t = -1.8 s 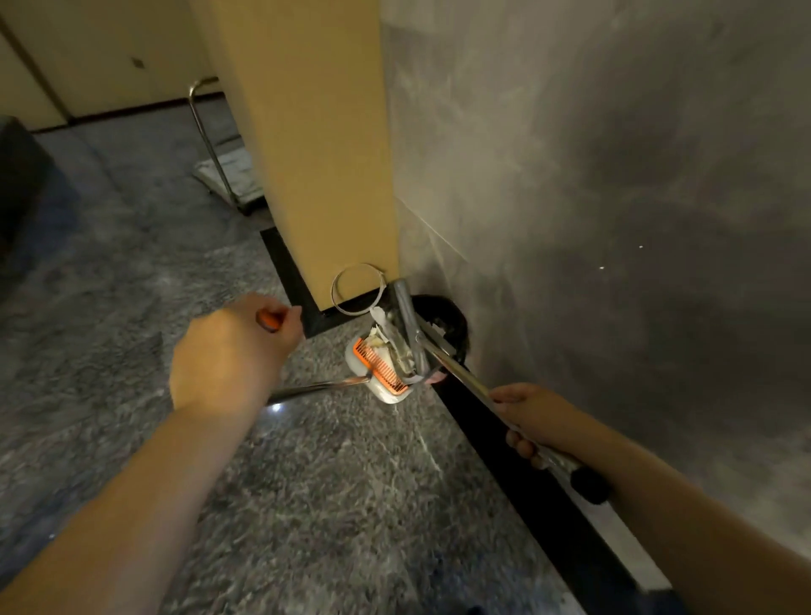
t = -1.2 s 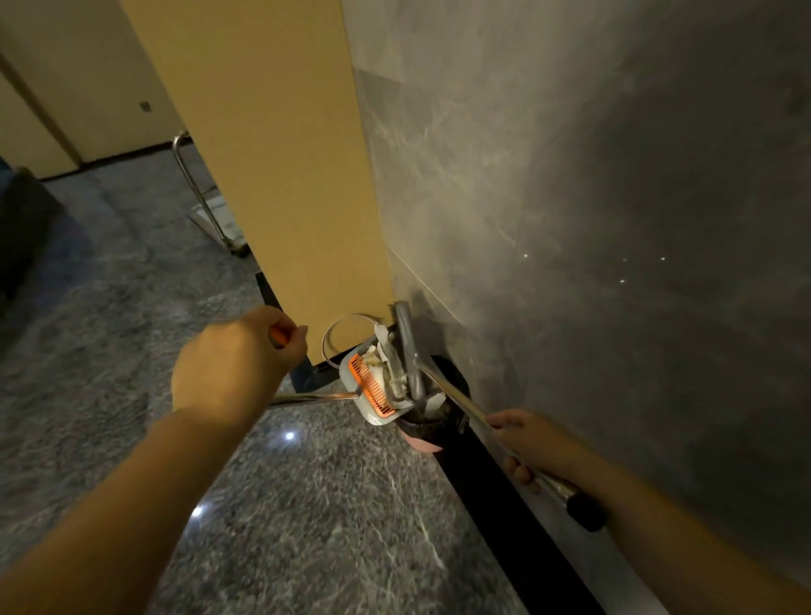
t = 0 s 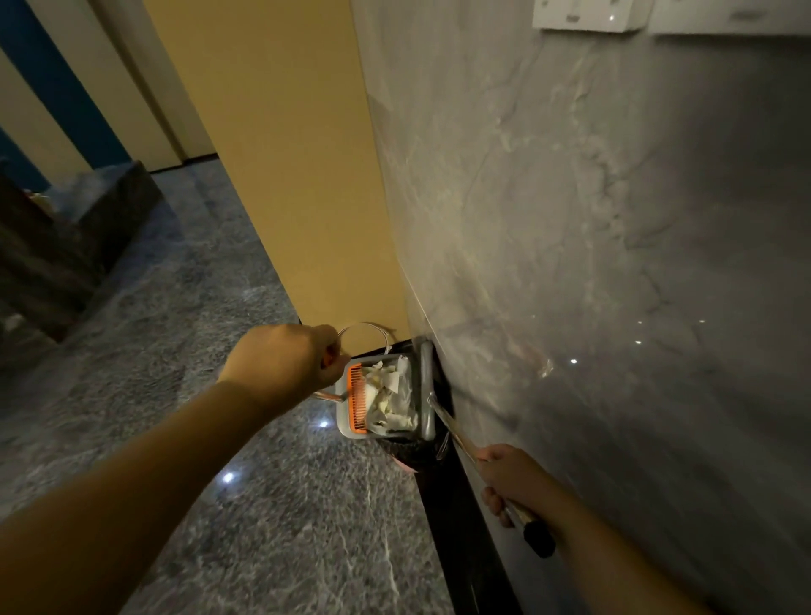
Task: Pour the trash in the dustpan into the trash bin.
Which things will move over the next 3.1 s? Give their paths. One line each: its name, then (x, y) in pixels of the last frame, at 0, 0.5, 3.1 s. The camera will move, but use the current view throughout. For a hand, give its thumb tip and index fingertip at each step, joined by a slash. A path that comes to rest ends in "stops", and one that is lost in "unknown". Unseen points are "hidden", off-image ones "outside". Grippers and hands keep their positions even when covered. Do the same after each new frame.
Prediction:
left hand: (346, 354)/(330, 353) (381, 343)/(358, 351) (376, 307)/(356, 317)
right hand: (484, 466)/(478, 472) (481, 471)/(475, 466) (473, 455)/(468, 451)

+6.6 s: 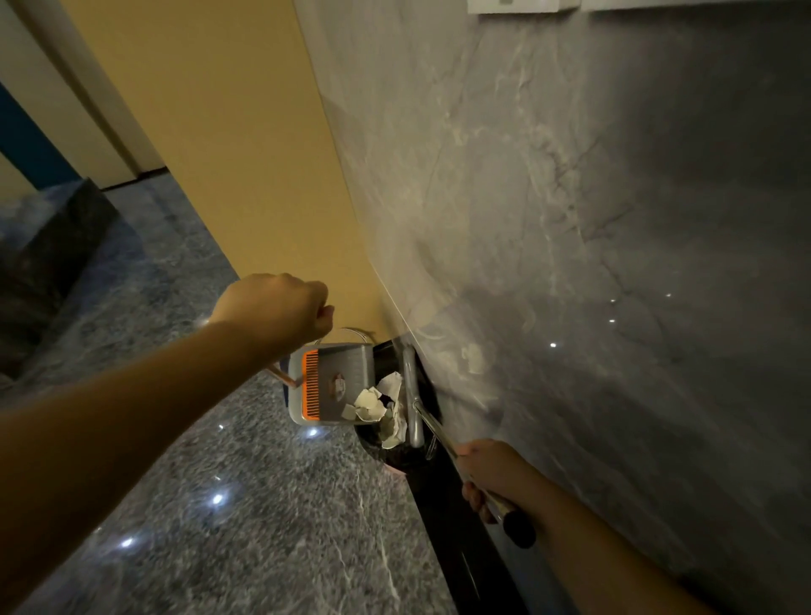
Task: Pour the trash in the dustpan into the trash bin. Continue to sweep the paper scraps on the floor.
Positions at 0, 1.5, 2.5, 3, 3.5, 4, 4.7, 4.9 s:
gray dustpan with orange comb: hidden (315, 392) (370, 396) (357, 401) (339, 397) (302, 455) outside outside
gray broom with metal handle: (426, 417) (423, 419) (424, 420) (421, 422) (419, 422) (387, 431) outside outside
right hand: (461, 463)/(457, 456) (459, 462)/(455, 455) (465, 461)/(461, 461) (462, 459)/(461, 472) (463, 462)/(455, 468) (433, 479)/(424, 490) outside outside

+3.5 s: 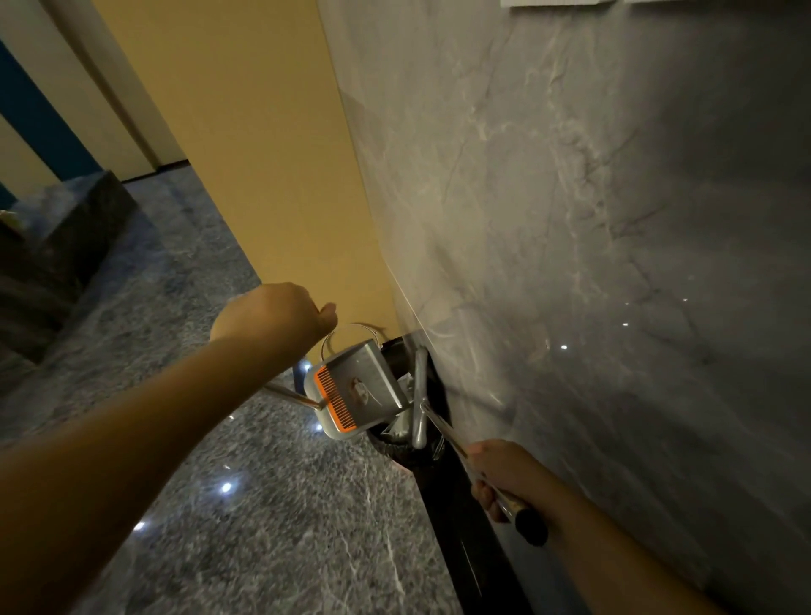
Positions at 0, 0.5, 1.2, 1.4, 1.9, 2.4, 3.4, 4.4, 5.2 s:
gray dustpan with orange comb: (355, 389) (318, 445) outside outside hidden hidden hidden hidden hidden
gray broom with metal handle: (432, 417) (400, 425) outside outside outside hidden hidden hidden hidden
left hand: (329, 299)/(293, 329) (261, 358)/(226, 409) outside outside unknown
right hand: (474, 459)/(467, 465) (445, 474)/(436, 485) outside outside outside unknown

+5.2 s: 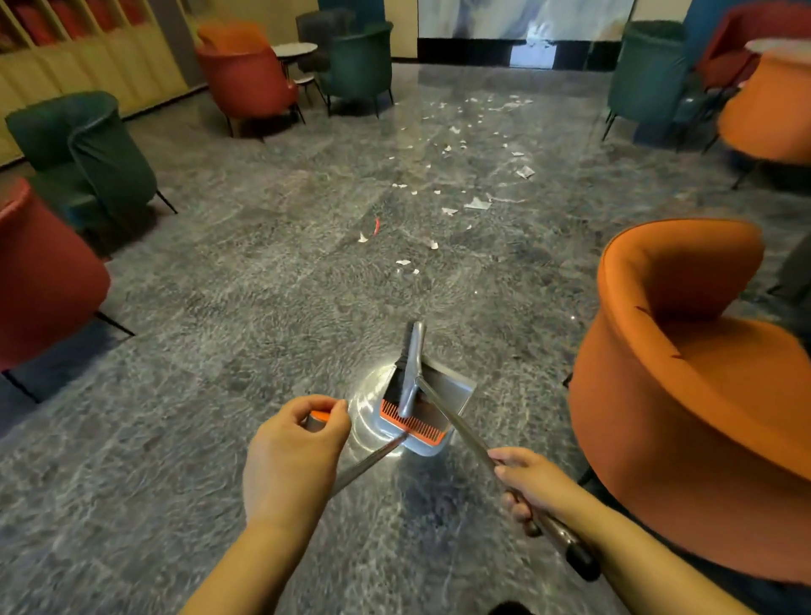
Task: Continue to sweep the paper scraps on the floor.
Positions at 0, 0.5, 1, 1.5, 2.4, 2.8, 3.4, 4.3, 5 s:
gray dustpan with orange comb: (427, 406) (399, 232) (384, 161) (389, 137) (377, 153) (372, 150) (372, 147) (406, 125) (389, 116)
gray broom with metal handle: (430, 394) (404, 258) (389, 191) (394, 160) (413, 164) (403, 171) (385, 163) (437, 141) (396, 125)
left hand: (341, 397)/(345, 407) (348, 221)/(348, 226) (342, 153)/(342, 156) (354, 123)/(353, 129) (362, 140)/(360, 144) (362, 135)/(359, 139) (356, 133)/(354, 138) (396, 112)/(393, 117) (364, 107)/(363, 110)
right hand: (497, 466)/(485, 456) (444, 287)/(439, 285) (420, 213)/(415, 211) (420, 177)/(417, 178) (432, 167)/(432, 171) (419, 177)/(416, 179) (414, 165)/(411, 167) (452, 149)/(449, 145) (417, 127)/(415, 132)

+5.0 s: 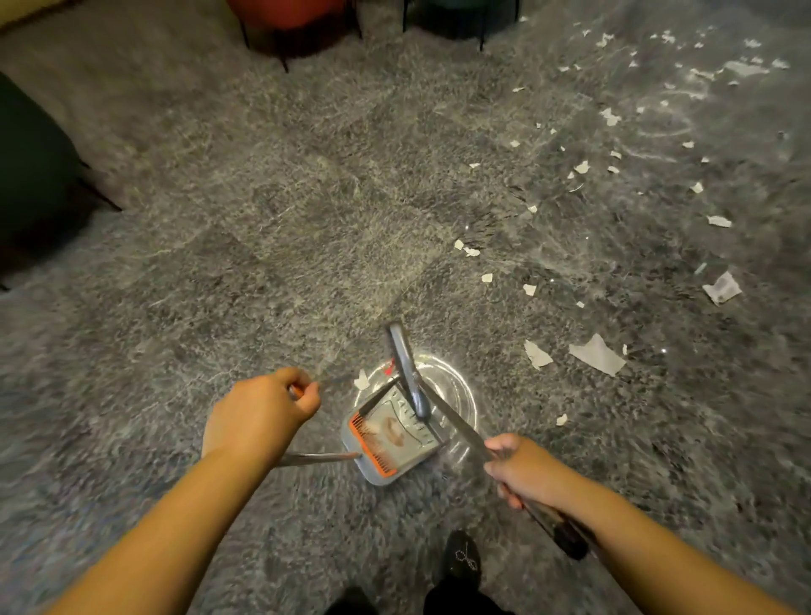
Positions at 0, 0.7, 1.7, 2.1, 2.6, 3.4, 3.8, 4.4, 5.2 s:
gray dustpan with orange comb: (392, 434) (209, 338) (218, 331) (332, 311) (498, 296) (613, 263) (607, 255) (582, 265) (613, 309)
gray broom with metal handle: (427, 391) (366, 307) (288, 335) (408, 321) (599, 330) (730, 306) (668, 305) (572, 301) (664, 382)
red-orange strip: (389, 370) (390, 347) (298, 373) (376, 348) (461, 342) (491, 341) (489, 341) hidden hidden
large torn paper piece: (597, 355) (597, 355) (597, 355) (597, 355) (597, 355) (597, 355) (569, 351) (482, 347) hidden
left hand: (313, 380)/(308, 389) (178, 289)/(172, 300) (185, 275)/(178, 286) (296, 244)/(292, 251) (485, 231)/(476, 236) (598, 202)/(582, 207) (602, 194)/(584, 203) (587, 206)/(570, 213) (641, 270)/(618, 271)
right hand: (486, 464)/(480, 445) (396, 348)/(394, 346) (332, 389)/(327, 380) (428, 401)/(424, 390) (622, 406)/(617, 398) (756, 350)/(744, 355) (700, 364)/(682, 360) (619, 369)/(605, 362) (662, 442)/(653, 430)

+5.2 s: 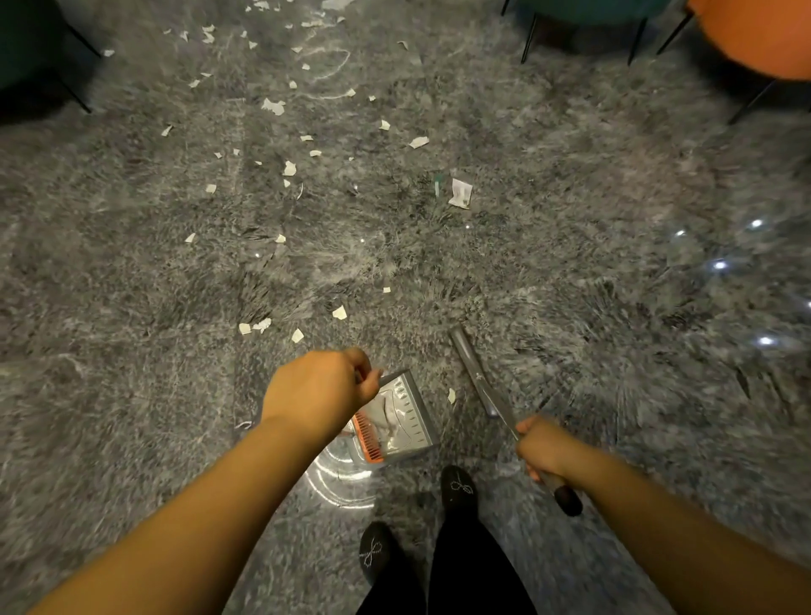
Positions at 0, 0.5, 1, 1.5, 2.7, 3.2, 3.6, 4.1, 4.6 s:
gray dustpan with orange comb: (393, 418) (387, 400) (310, 351) (198, 329) (41, 304) (4, 339) outside (6, 199) (55, 109)
gray broom with metal handle: (485, 385) (412, 392) (393, 295) (366, 257) (143, 279) (84, 339) (66, 297) (120, 178) (173, 119)
left hand: (382, 360)/(366, 366) (345, 351)/(334, 356) (210, 326)/(206, 340) (88, 302)/(87, 316) outside outside outside outside (37, 78)/(28, 93)
right hand: (524, 450)/(511, 438) (486, 446)/(471, 432) (453, 339)/(442, 328) (403, 280)/(395, 286) (185, 281)/(189, 288) (146, 336)/(153, 334) (133, 304)/(141, 301) (168, 193)/(169, 193) (208, 130)/(204, 132)

